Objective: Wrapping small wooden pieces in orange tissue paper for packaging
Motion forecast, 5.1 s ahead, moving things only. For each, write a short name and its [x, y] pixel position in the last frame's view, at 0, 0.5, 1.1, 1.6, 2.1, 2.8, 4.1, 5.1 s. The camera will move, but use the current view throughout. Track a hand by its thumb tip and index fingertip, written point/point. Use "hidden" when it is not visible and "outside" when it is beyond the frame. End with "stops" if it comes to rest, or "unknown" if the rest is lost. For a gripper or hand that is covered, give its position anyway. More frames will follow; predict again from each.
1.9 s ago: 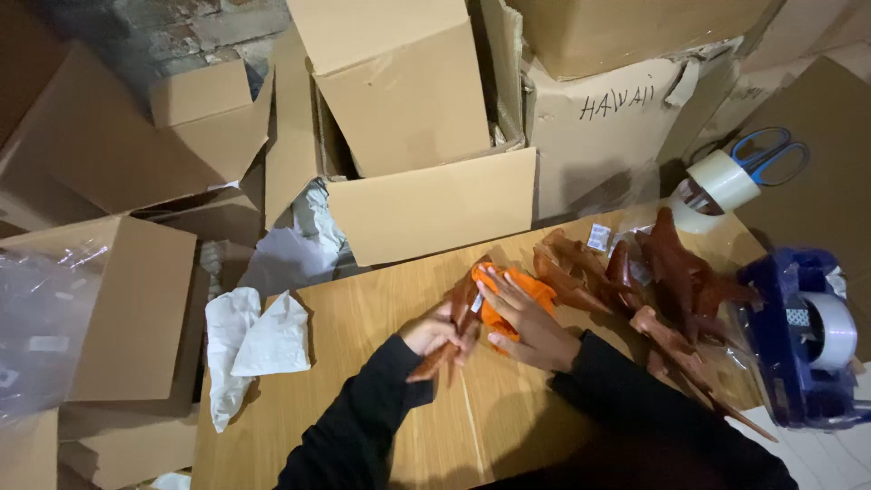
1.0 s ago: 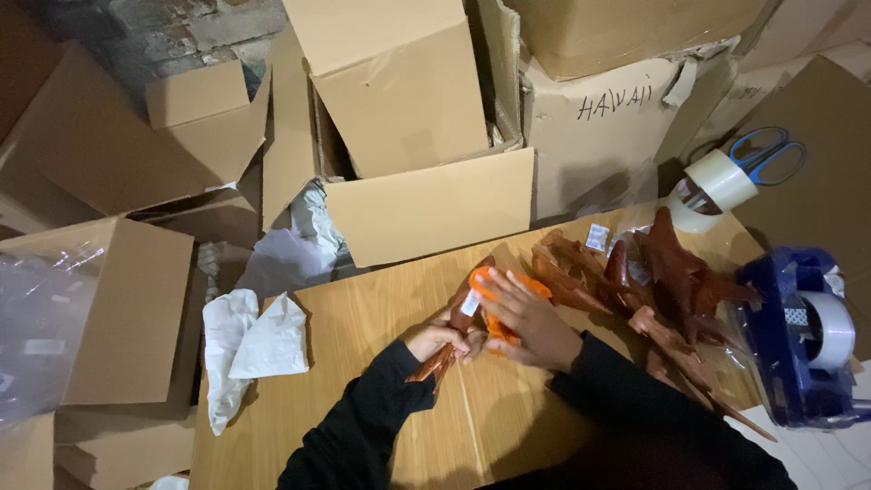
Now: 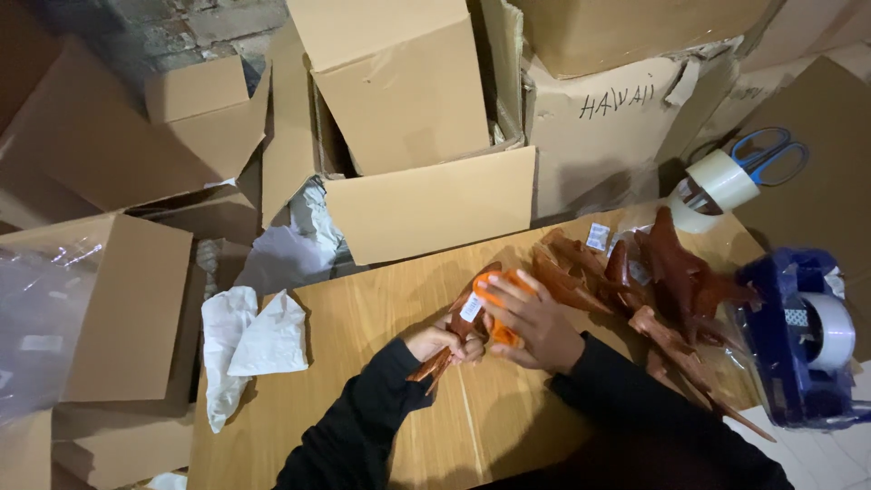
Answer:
left hand: [463, 357]/[473, 346] [461, 356]/[487, 341] [459, 357]/[467, 348] [454, 353]/[493, 313] [446, 360]/[450, 360] [439, 350]/[474, 328] [442, 346]/[474, 337] [436, 349]/[464, 339]
right hand: [486, 352]/[475, 303] [488, 341]/[481, 294] [481, 354]/[470, 314] [495, 331]/[489, 287] [497, 349]/[488, 289] [494, 334]/[488, 287] [491, 349]/[478, 309] [486, 325]/[484, 287]

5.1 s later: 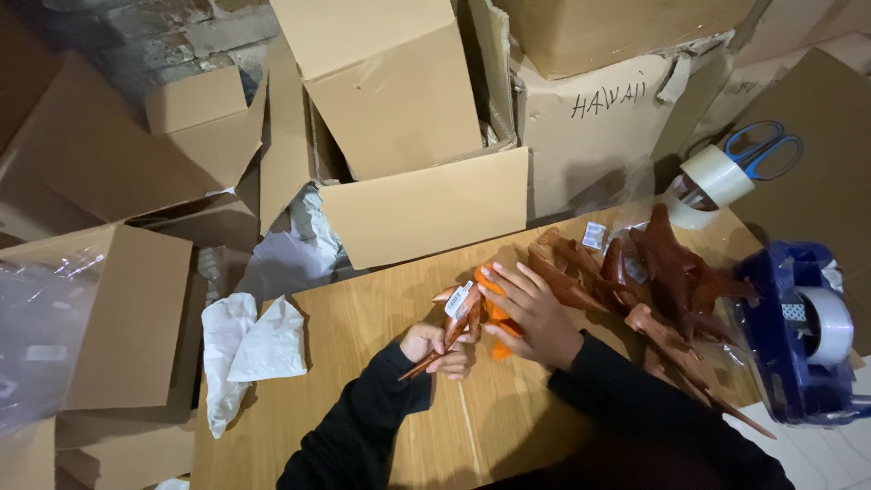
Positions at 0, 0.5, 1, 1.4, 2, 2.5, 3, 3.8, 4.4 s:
right hand: [481, 327]/[477, 290] [483, 340]/[473, 308] [484, 328]/[480, 288] [484, 327]/[482, 289] [488, 318]/[483, 276] [494, 309]/[493, 269] [493, 316]/[488, 272] [483, 333]/[476, 284] [478, 338]/[467, 328]

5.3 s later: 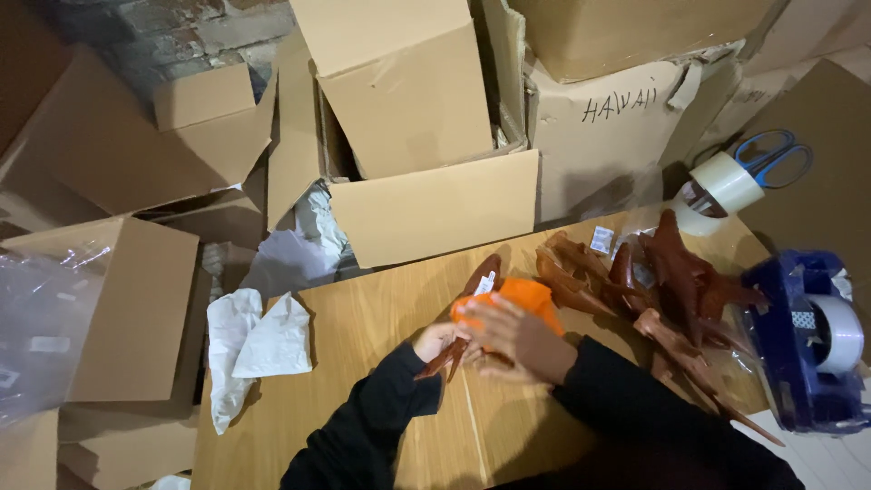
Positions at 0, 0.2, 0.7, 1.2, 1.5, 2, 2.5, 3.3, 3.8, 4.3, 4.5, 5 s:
carved wooden shark figurine: [463, 313] [464, 310] [462, 307] [468, 295] [466, 294] [482, 287] [485, 291] [500, 294] [499, 321] [467, 334] stops
orange cloth: [517, 302] [517, 300] [517, 303] [515, 307] [512, 311] [521, 300] [515, 315] [521, 302] [525, 332] [505, 344] [508, 327] [504, 351]
left hand: [476, 339]/[492, 318] [469, 343]/[484, 331] [459, 334]/[462, 328] [456, 295]/[495, 340] [473, 272]/[509, 290] [463, 303]/[480, 287] [468, 297]/[484, 294] [477, 315]/[488, 303] [473, 303]/[485, 285] [479, 303]/[476, 285] [472, 300]/[477, 281] [499, 321]/[490, 300]
right hand: [472, 371]/[456, 326] [478, 373]/[459, 324] [476, 382]/[459, 334] [474, 392]/[456, 355] [470, 394]/[476, 377] [473, 357]/[464, 310] [473, 406]/[449, 358] [489, 336]/[477, 321] [483, 383]/[473, 373] [517, 418]/[467, 381] [524, 424]/[453, 378] [475, 399]/[462, 388]

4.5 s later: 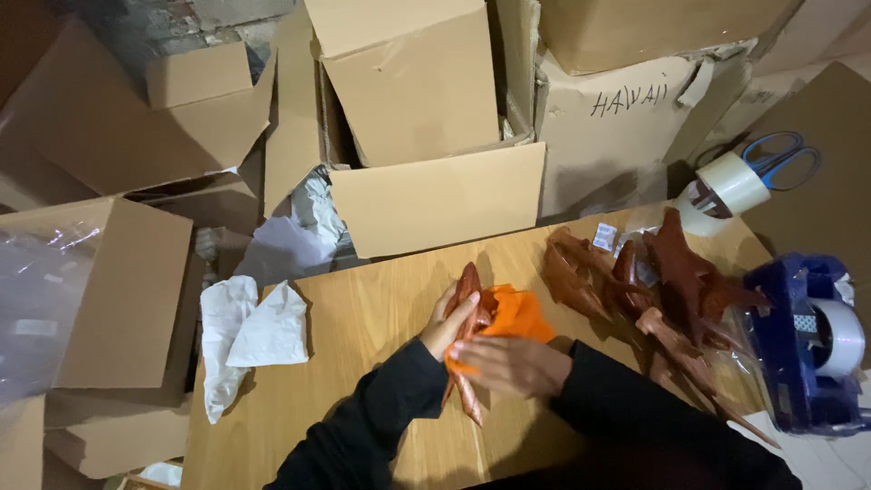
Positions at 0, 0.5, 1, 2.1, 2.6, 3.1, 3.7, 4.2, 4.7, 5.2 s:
carved wooden shark figurine: [465, 329] [469, 332] [465, 332] [490, 330] [485, 327] [464, 308] [453, 295] [444, 290] [443, 283] [448, 284]
orange cloth: [512, 321] [506, 345] [511, 324] [518, 335] [519, 337] [516, 335] [500, 339] [504, 338] [504, 324] [494, 335]
left hand: [474, 293]/[479, 274] [502, 315]/[493, 294] [481, 306]/[478, 282] [497, 329]/[486, 313] [492, 322]/[483, 310] [456, 294]/[452, 315] [441, 283]/[446, 290] [431, 279]/[436, 288] [434, 273]/[437, 276] [443, 275]/[438, 277]
right hand: [526, 419]/[454, 371] [476, 393]/[462, 382] [473, 384]/[463, 377] [483, 414]/[514, 418] [500, 423]/[506, 426] [496, 374]/[485, 383] [498, 337]/[502, 340] [512, 332]/[513, 336] [532, 305]/[505, 282] [508, 311]/[496, 289]

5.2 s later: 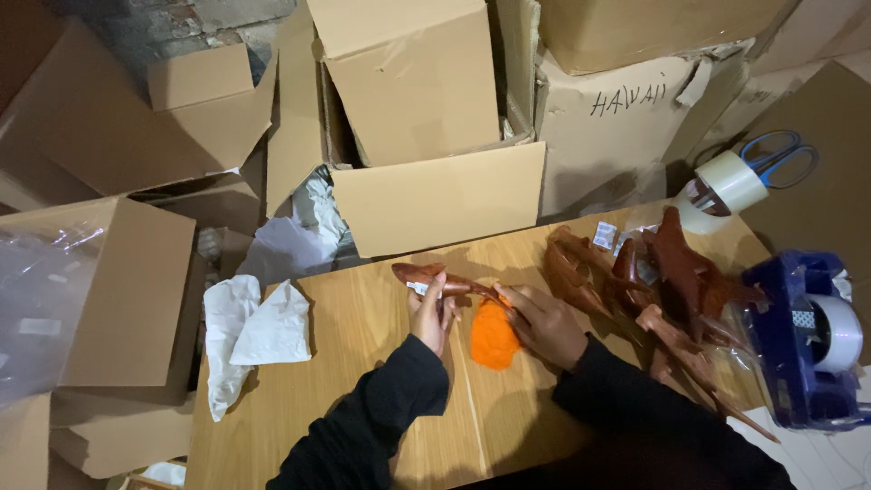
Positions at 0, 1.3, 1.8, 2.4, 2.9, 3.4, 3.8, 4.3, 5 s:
carved wooden shark figurine: [448, 283] [468, 294] [456, 302] [478, 315] [488, 304] [464, 317] [466, 325] stops
orange cloth: [494, 333] [509, 311] [494, 362] [496, 334] [512, 337] [502, 344] [492, 348] stops
left hand: [444, 274]/[438, 276] [461, 285]/[463, 282] [449, 283]/[459, 269] [477, 302]/[485, 296] [480, 309]/[467, 275] [459, 284]/[468, 269] [469, 291]/[480, 278] [470, 294]/[481, 280] [478, 293]/[489, 279]
right hand: [508, 310]/[497, 288] [493, 363]/[488, 352] [525, 357]/[548, 366] [469, 391]/[444, 365] [504, 302]/[491, 278] [504, 318]/[506, 316] [491, 324]/[479, 316] stops

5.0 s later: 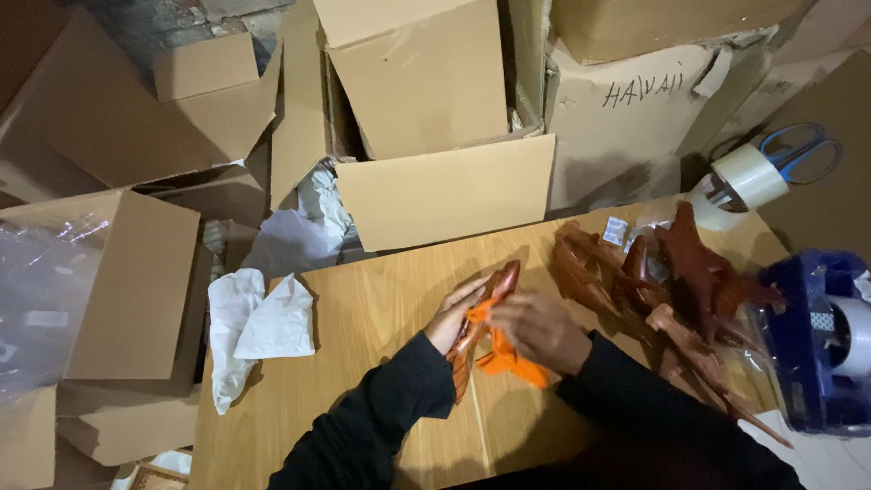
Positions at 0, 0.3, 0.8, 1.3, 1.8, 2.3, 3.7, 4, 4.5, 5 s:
carved wooden shark figurine: [476, 321] [488, 325] [506, 325] [506, 325] [506, 324] [506, 324] [486, 336] [468, 322] [463, 319] [460, 324]
orange cloth: [504, 347] [517, 332] [519, 344] [523, 342] [528, 340] [526, 340] [517, 327] [513, 324] [513, 315] [514, 314]
left hand: [484, 289]/[496, 274] [491, 329]/[496, 277] [504, 331]/[490, 267] [503, 328]/[491, 267] [499, 329]/[487, 268] [505, 329]/[492, 266] [499, 315]/[493, 274] [475, 286]/[488, 276] [471, 278]/[479, 279] [462, 280]/[473, 277]
right hand: [495, 324]/[489, 317] [517, 290]/[511, 280] [508, 329]/[497, 320] [505, 320]/[492, 304] [527, 297]/[525, 277] [511, 312]/[493, 292] [510, 313]/[483, 291] [504, 320]/[478, 289] [492, 337]/[482, 287] [481, 356]/[465, 314]

